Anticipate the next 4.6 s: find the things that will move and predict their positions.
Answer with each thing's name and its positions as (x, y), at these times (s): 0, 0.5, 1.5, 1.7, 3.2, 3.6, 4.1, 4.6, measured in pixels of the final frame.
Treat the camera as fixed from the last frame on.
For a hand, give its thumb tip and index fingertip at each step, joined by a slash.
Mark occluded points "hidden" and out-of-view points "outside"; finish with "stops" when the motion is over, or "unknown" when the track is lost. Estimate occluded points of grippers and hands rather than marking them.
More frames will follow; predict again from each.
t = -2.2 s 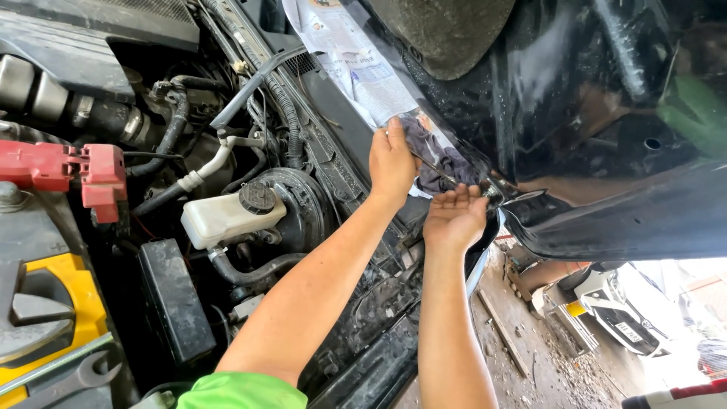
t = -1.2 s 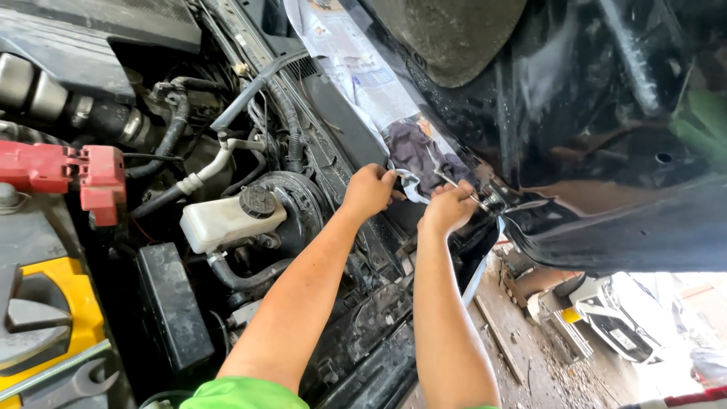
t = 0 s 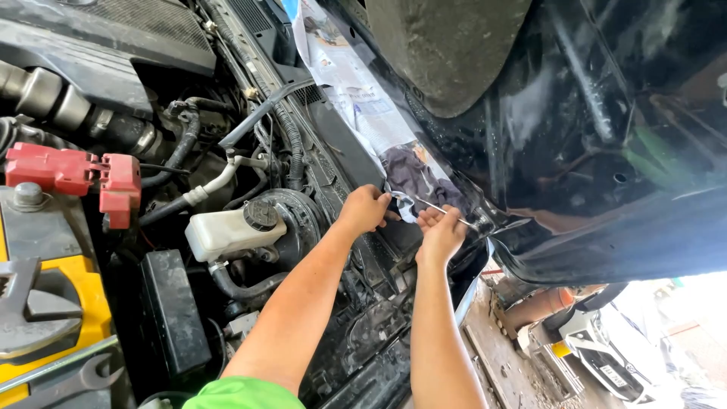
thin metal socket wrench: (443, 211) (447, 207) (445, 201) (432, 191) (440, 181) (444, 179) (464, 195) (483, 211)
black car hood: (552, 131) (552, 131) (552, 131) (537, 120) (562, 100) (563, 106) (560, 117) (582, 148)
left hand: (389, 194)/(383, 204) (390, 197)/(384, 205) (430, 172)/(441, 187) (422, 174)/(420, 182) (424, 168)/(434, 161) (422, 153)/(438, 160) (470, 192)/(469, 190) (489, 214)/(486, 196)
right hand: (455, 208)/(445, 205) (462, 208)/(451, 204) (494, 277)/(485, 268) (546, 271)/(568, 252) (531, 239)/(541, 219) (532, 240)/(541, 220) (521, 257)/(536, 242) (487, 233)/(469, 216)

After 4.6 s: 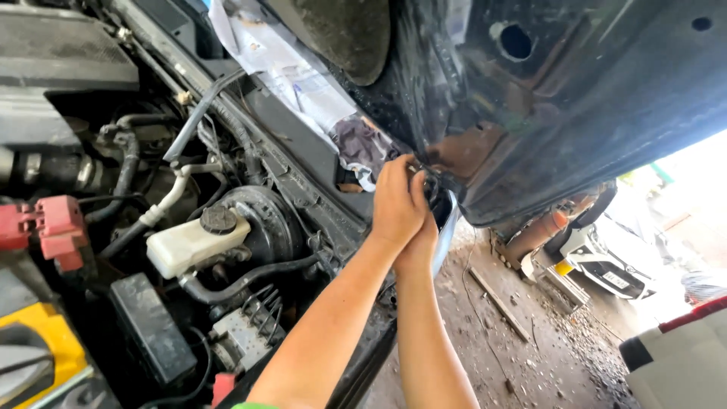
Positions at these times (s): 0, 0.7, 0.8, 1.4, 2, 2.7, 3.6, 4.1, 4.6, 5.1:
thin metal socket wrench: (416, 173) (399, 185) (402, 183) (415, 182) (405, 181) (395, 177) (411, 181) (409, 183) (398, 175) (411, 173)
left hand: (419, 175)/(411, 157) (370, 189)/(361, 184) (370, 189)/(362, 182) (370, 207)/(369, 200) (371, 167)/(385, 181) (365, 177)/(358, 182) (379, 158)/(381, 161) (392, 170)/(385, 185) (369, 150)/(376, 163) (389, 143)/(391, 156)
right hand: (426, 192)/(407, 180) (409, 178)/(400, 178) (411, 179)/(404, 179) (413, 171)/(407, 171) (406, 174)/(399, 175) (403, 171)/(397, 171) (408, 173)/(404, 171) (409, 176)/(409, 180) (407, 171)/(396, 169) (412, 167)/(401, 161)

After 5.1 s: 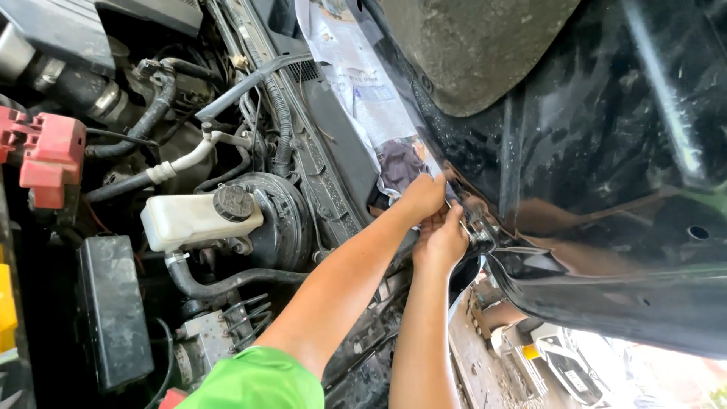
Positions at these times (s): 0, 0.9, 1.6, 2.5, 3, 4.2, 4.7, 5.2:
thin metal socket wrench: (454, 212) hidden (443, 218) (450, 218) (456, 220) hidden (451, 218) (433, 213)
left hand: (444, 174)/(438, 186) (449, 187)/(452, 190) (424, 191)/(425, 188) (440, 185)/(435, 198) (461, 221)/(445, 216) (464, 211)/(454, 212) (440, 189)/(437, 187) (406, 184)/(410, 193)
right hand: (461, 208)/(449, 196) (454, 226)/(449, 208) (456, 220)/(441, 210) (445, 219)/(443, 201) (465, 235)/(440, 210) (433, 230)/(429, 220) (457, 226)/(447, 209) (441, 215)/(437, 207)

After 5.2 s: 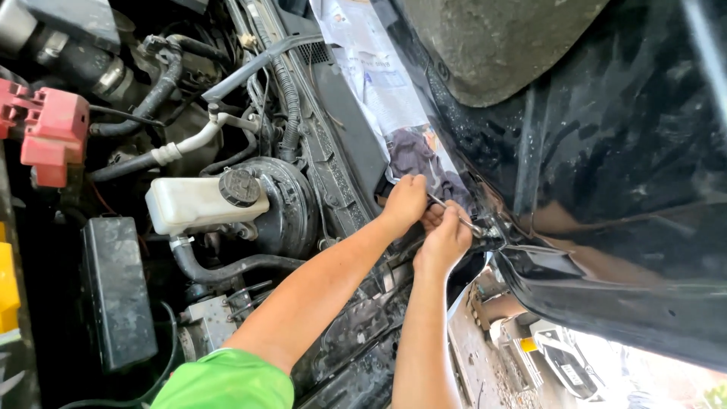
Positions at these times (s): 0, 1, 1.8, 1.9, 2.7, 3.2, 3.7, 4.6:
thin metal socket wrench: (445, 207) (446, 208) (457, 205) (455, 198) (459, 211) (450, 208) (443, 205) (444, 202)
left hand: (419, 176)/(422, 186) (437, 182)/(430, 199) (449, 183)/(445, 185) (446, 178)/(437, 174) (451, 225)/(458, 199) (454, 189)/(444, 187) (432, 177)/(427, 200) (435, 169)/(444, 180)
right hand: (454, 209)/(449, 201) (455, 208)/(448, 203) (466, 209)/(454, 194) (460, 207)/(456, 191) (468, 233)/(463, 219) (468, 218)/(449, 194) (450, 201)/(437, 197) (458, 210)/(439, 194)

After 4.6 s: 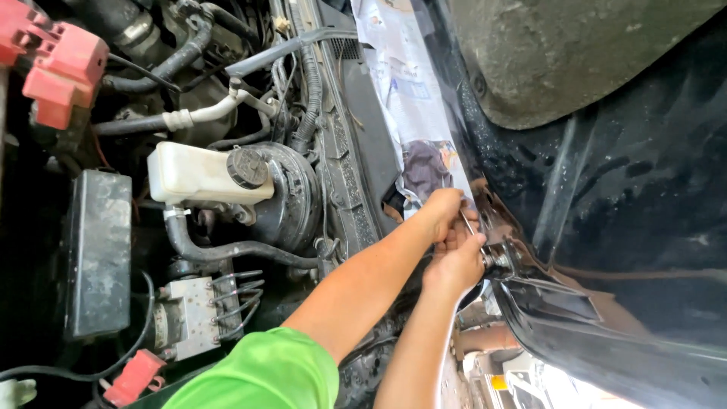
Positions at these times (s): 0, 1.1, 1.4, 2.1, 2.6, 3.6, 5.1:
thin metal socket wrench: (468, 226) (484, 230) (478, 235) (477, 223) (480, 232) (503, 234) (477, 228)
left hand: (463, 192)/(471, 204) (473, 214)/(465, 209) (470, 215)/(463, 212) (457, 182)/(466, 204) (467, 192)/(471, 212) (500, 207)/(499, 220) (460, 196)/(455, 215)
right hand: (485, 237)/(466, 217) (486, 225)/(470, 209) (484, 234)/(465, 216) (491, 226)/(473, 209) (493, 234)/(477, 222) (519, 243)/(503, 224) (484, 243)/(468, 227)

